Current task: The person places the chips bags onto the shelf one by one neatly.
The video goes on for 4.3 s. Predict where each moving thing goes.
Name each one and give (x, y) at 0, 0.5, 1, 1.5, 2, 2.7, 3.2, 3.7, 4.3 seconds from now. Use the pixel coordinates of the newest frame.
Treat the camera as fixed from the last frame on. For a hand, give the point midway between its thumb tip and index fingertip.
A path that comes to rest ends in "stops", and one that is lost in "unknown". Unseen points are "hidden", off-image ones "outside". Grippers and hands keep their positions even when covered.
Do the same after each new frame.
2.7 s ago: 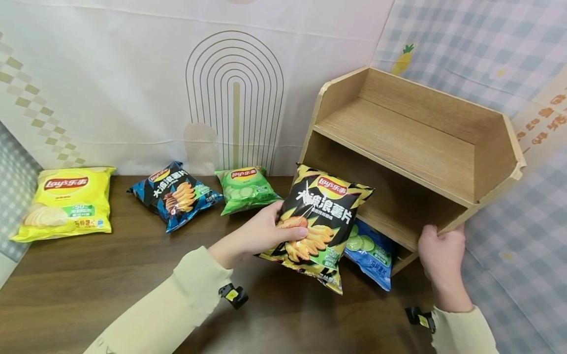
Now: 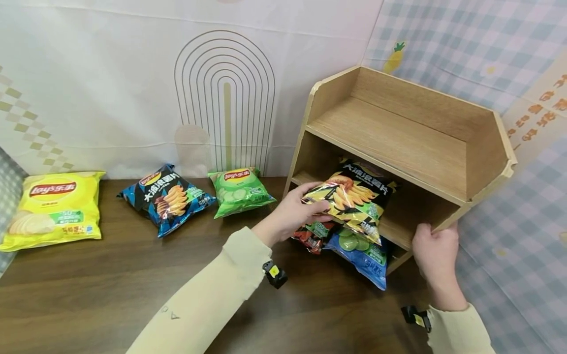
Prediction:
black and yellow chips bag: (356, 197) (370, 199) (375, 199) (384, 200) stops
left hand: (330, 194) (345, 192) (350, 194) (358, 200) (334, 201) (263, 185) (238, 187) (232, 191) (228, 193)

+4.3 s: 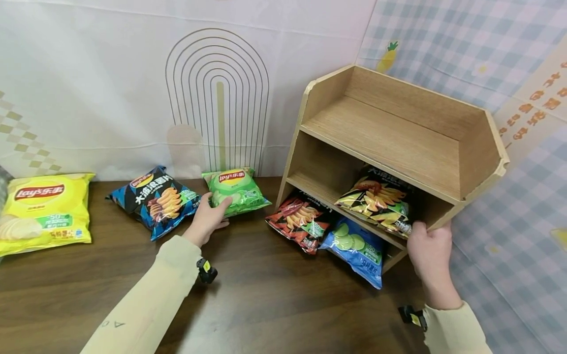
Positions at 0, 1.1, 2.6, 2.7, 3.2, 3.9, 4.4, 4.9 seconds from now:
green chips bag: (235, 191) (239, 211) (232, 226) (232, 226) (230, 230) (226, 232) (238, 233) (263, 234)
left hand: (222, 194) (223, 212) (228, 231) (229, 230) (224, 230) (217, 229) (226, 228) (249, 228)

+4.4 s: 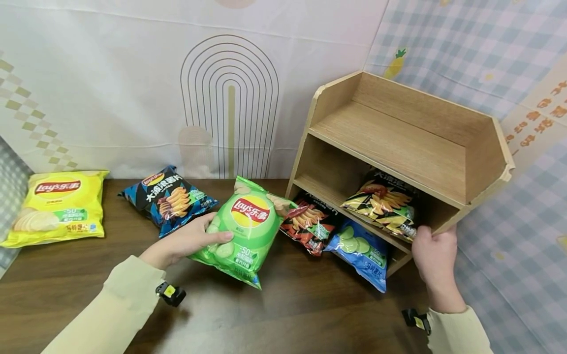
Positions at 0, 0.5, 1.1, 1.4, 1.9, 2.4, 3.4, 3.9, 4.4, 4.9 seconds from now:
green chips bag: (245, 231) (270, 232) (312, 223) (321, 211) (323, 199) (322, 197) (319, 194) (316, 196) (322, 189) (330, 178)
left hand: (233, 226) (256, 227) (297, 218) (306, 208) (310, 194) (308, 193) (285, 193) (299, 197) (306, 194) (321, 178)

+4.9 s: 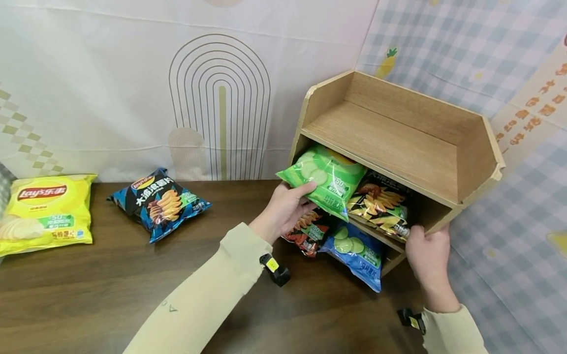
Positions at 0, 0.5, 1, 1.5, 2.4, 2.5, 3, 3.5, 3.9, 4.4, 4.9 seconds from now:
left hand: (315, 178) (316, 181) (314, 191) (313, 195) (310, 197) (306, 198) (272, 211) (229, 208) (187, 200) (158, 200) (142, 202)

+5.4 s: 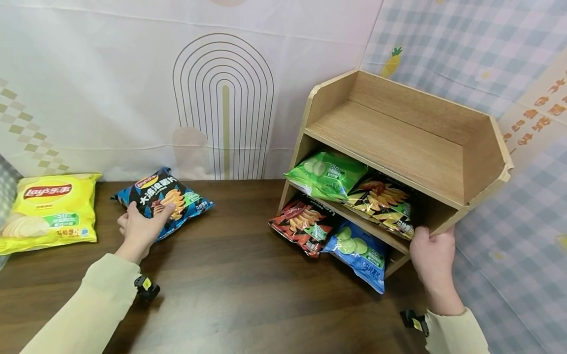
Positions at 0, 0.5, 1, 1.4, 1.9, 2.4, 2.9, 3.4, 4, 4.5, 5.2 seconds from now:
black and blue chips bag: (163, 202) (165, 201) (171, 205) (180, 213) (184, 225) (183, 225) (186, 226) (187, 227) (186, 231) (191, 221) (228, 215)
left hand: (152, 202) (156, 203) (159, 206) (168, 212) (168, 224) (170, 227) (177, 227) (177, 227) (177, 232) (182, 220) (219, 210)

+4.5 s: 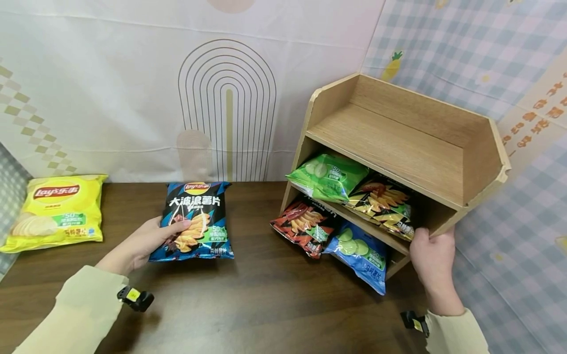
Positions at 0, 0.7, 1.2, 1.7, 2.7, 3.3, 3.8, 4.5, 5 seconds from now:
black and blue chips bag: (195, 220) (231, 214) (271, 203) (332, 177) (365, 154) (365, 150) (366, 143) (404, 152) (419, 156)
left hand: (185, 220) (222, 210) (260, 198) (316, 175) (347, 149) (334, 144) (333, 139) (370, 146) (379, 152)

